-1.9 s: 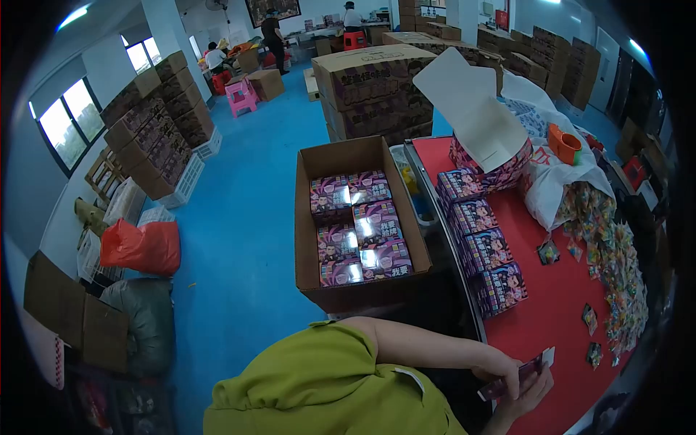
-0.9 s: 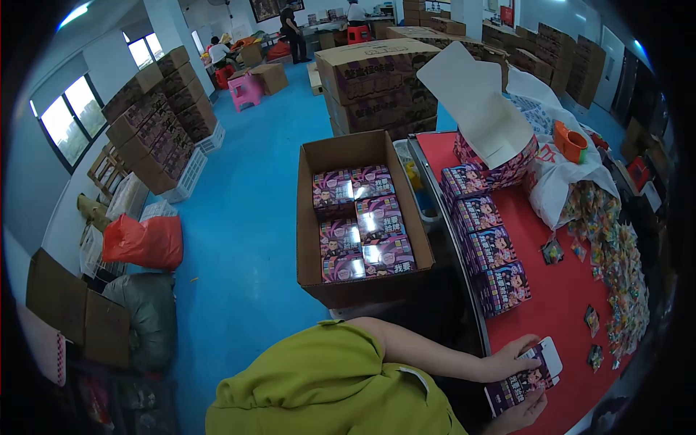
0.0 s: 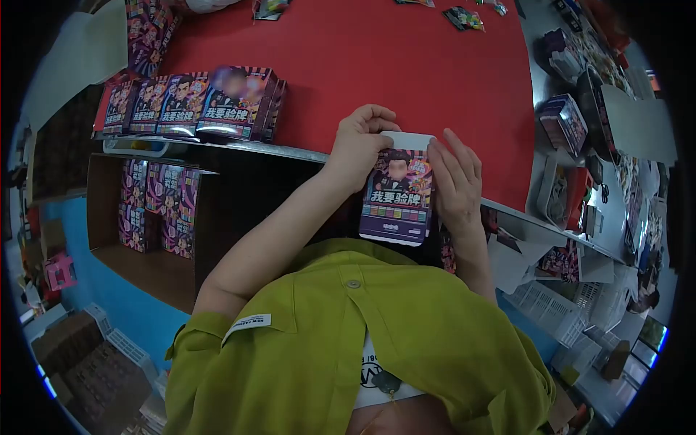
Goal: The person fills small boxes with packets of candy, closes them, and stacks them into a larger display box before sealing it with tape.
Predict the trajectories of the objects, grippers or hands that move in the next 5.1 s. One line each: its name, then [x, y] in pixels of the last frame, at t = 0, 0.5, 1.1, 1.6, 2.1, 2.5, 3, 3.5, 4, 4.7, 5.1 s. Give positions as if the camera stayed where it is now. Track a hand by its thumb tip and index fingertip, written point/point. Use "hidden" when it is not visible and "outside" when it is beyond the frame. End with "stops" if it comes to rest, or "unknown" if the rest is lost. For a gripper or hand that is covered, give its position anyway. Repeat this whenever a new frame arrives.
small purple candy box: [398, 190] [412, 180] [424, 159] [445, 169] [441, 166] [439, 172] [443, 174] [432, 168] [394, 116] [349, 107] [360, 129]
candy packet with black card pack: [464, 18] [464, 18] [464, 18] [464, 18] [464, 18] [464, 18] [464, 18] [464, 18] [464, 18] [426, 75] [412, 147]
left hand: [393, 138]/[394, 116] [381, 140]/[384, 130] [393, 144]/[410, 124] [430, 160]/[441, 149] [426, 161]/[440, 145] [426, 189]/[438, 170] [423, 181]/[435, 169] [425, 171]/[437, 154] [391, 106]/[417, 108] [364, 125]/[367, 90] [377, 140]/[381, 121]
right hand: [432, 169]/[435, 144] [426, 175]/[431, 150] [424, 177]/[431, 159] [479, 184]/[452, 145] [459, 175]/[453, 155] [440, 189]/[454, 163] [447, 189]/[455, 165] [450, 178]/[453, 165] [435, 165]/[445, 148] [422, 81]/[426, 55] [418, 148]/[427, 115]

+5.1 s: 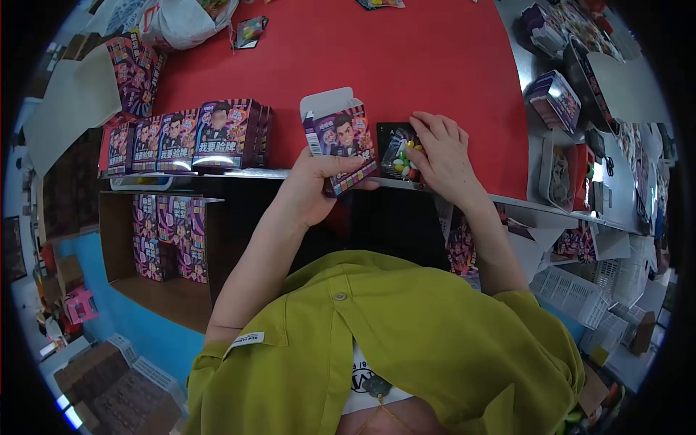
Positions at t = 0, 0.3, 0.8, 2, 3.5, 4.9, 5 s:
small purple candy box: [340, 145] [345, 138] [359, 156] [396, 145] [403, 150] [312, 126] [303, 134]
candy packet with black card pack: [399, 152] [404, 153] [434, 114] [403, 147] hidden hidden hidden
left hand: [358, 153]/[361, 133] [362, 150]/[367, 128] [368, 168]/[378, 146] [370, 141]/[389, 125] [393, 156]/[391, 143] [329, 132]/[326, 110] [327, 133]/[323, 113]
right hand: [406, 153]/[410, 118] [401, 151]/[409, 120] [427, 115]/[440, 95] [421, 154]/[425, 134] [417, 153]/[415, 139] [558, 81]/[570, 86] [554, 80]/[563, 86]

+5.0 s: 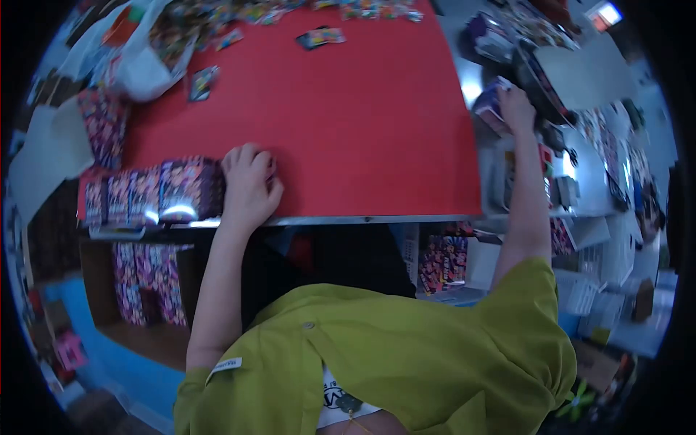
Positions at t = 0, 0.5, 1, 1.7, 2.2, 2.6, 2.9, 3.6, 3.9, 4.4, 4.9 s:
small purple candy box: [495, 98] [446, 124] [326, 196] [354, 210] [359, 226] [369, 193] [377, 198] [380, 200] [379, 199] [380, 200] [297, 161]
left hand: [273, 179]/[268, 162] [329, 179]/[321, 131] [328, 204]/[327, 164] [315, 172]/[316, 162] [345, 181]/[347, 164] [343, 185]/[357, 177] [363, 187]/[376, 176] [366, 202]/[370, 186] [370, 200]/[373, 187] [366, 206]/[370, 184] [290, 159]/[310, 145]
right hand: [499, 86]/[511, 90] [445, 81]/[450, 66] [355, 172]/[373, 148] [389, 181]/[379, 169] [387, 230]/[384, 212] [388, 216]/[390, 193] [400, 205]/[391, 191] [391, 206]/[398, 194] [394, 202]/[396, 193] [393, 208]/[395, 196] [352, 150]/[351, 122]

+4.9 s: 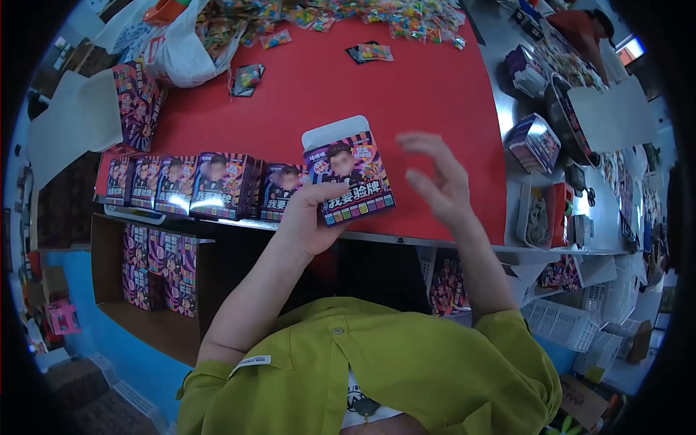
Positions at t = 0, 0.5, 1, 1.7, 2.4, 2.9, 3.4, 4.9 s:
small purple candy box: [348, 176] [311, 178] [315, 179] [323, 194] [361, 206] [411, 195] [404, 195] [295, 189]
candy packet with black card pack: [370, 52] [356, 55] [383, 209] [392, 198] [377, 180] hidden hidden hidden
left hand: [344, 174]/[361, 162] [311, 183]/[323, 143] [319, 206]/[324, 164] [333, 212]/[332, 183] [369, 226]/[375, 207] [394, 210]/[399, 183] [388, 190]/[402, 181] [318, 182]/[325, 152]
right hand: [403, 174]/[406, 146] [350, 62]/[359, 44] [376, 227]/[369, 192] [396, 195]/[400, 174] [383, 178]/[382, 170] [415, 206]/[410, 199] [432, 190]/[425, 176] [329, 176]/[324, 167]

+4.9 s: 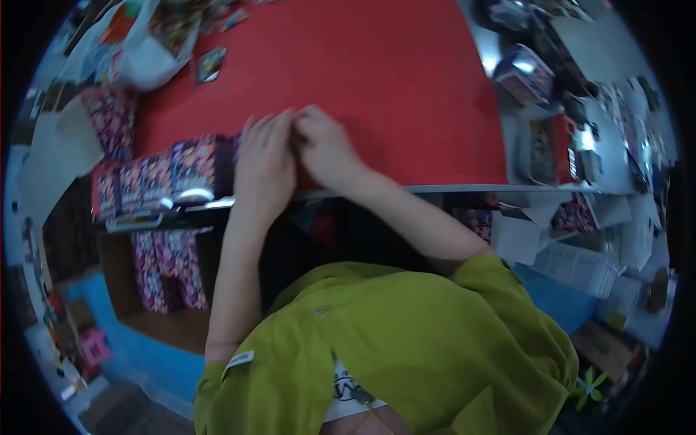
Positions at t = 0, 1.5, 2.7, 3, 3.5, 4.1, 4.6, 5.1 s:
small purple candy box: hidden [525, 71] [388, 174] [395, 158] [376, 147] [367, 160] [370, 166] [369, 171]
left hand: [287, 144]/[287, 112] [321, 123]/[306, 89] [362, 142]/[384, 154] [329, 145]/[338, 122] [336, 137]/[358, 126] [348, 156]/[362, 139] [360, 174]/[361, 149] [353, 177]/[362, 156]
right hand: [299, 135]/[292, 128] [524, 38]/[531, 40] [411, 183]/[410, 163] [407, 172]/[403, 147] [388, 156]/[388, 130] [401, 152]/[386, 138] [389, 167]/[384, 151] [389, 170]/[380, 157]

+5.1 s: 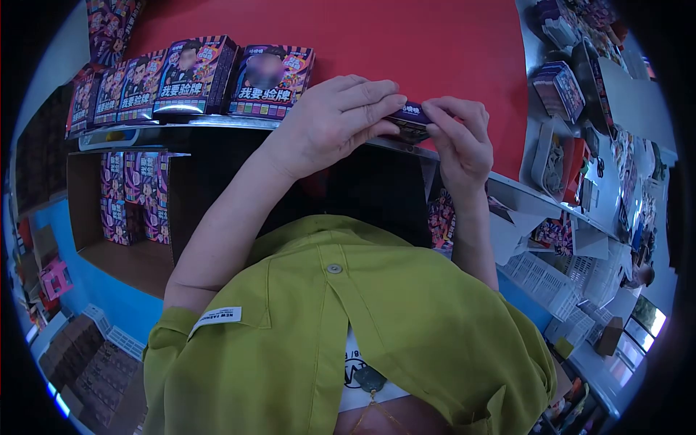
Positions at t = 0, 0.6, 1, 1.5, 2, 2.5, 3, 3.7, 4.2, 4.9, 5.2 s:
small purple candy box: [407, 120] [319, 60] [171, 97] [190, 85] [289, 107] [327, 126] [375, 157] [425, 105] [432, 106] [427, 120] [425, 124]
candy packet with black card pack: outside outside outside [322, 3] [408, 111] [412, 113] [413, 69] [417, 110] hidden hidden hidden
left hand: [385, 121]/[405, 100] [269, 12]/[350, 18] [160, 104]/[213, 43] [178, 94]/[236, 36] [288, 108]/[324, 59] [336, 126]/[356, 98] [384, 156]/[406, 143] [413, 106]/[425, 81] [411, 81]/[424, 86] [416, 126]/[416, 103] [417, 111]/[417, 98]
right hand: [427, 126]/[422, 109] [395, 106]/[399, 87] outside [307, 22]/outside [412, 107]/[426, 67] [412, 113]/[425, 89] [410, 65]/[419, 35] [428, 121]/[430, 105] [477, 130]/[468, 97] [446, 129]/[449, 112] [451, 120]/[449, 109]

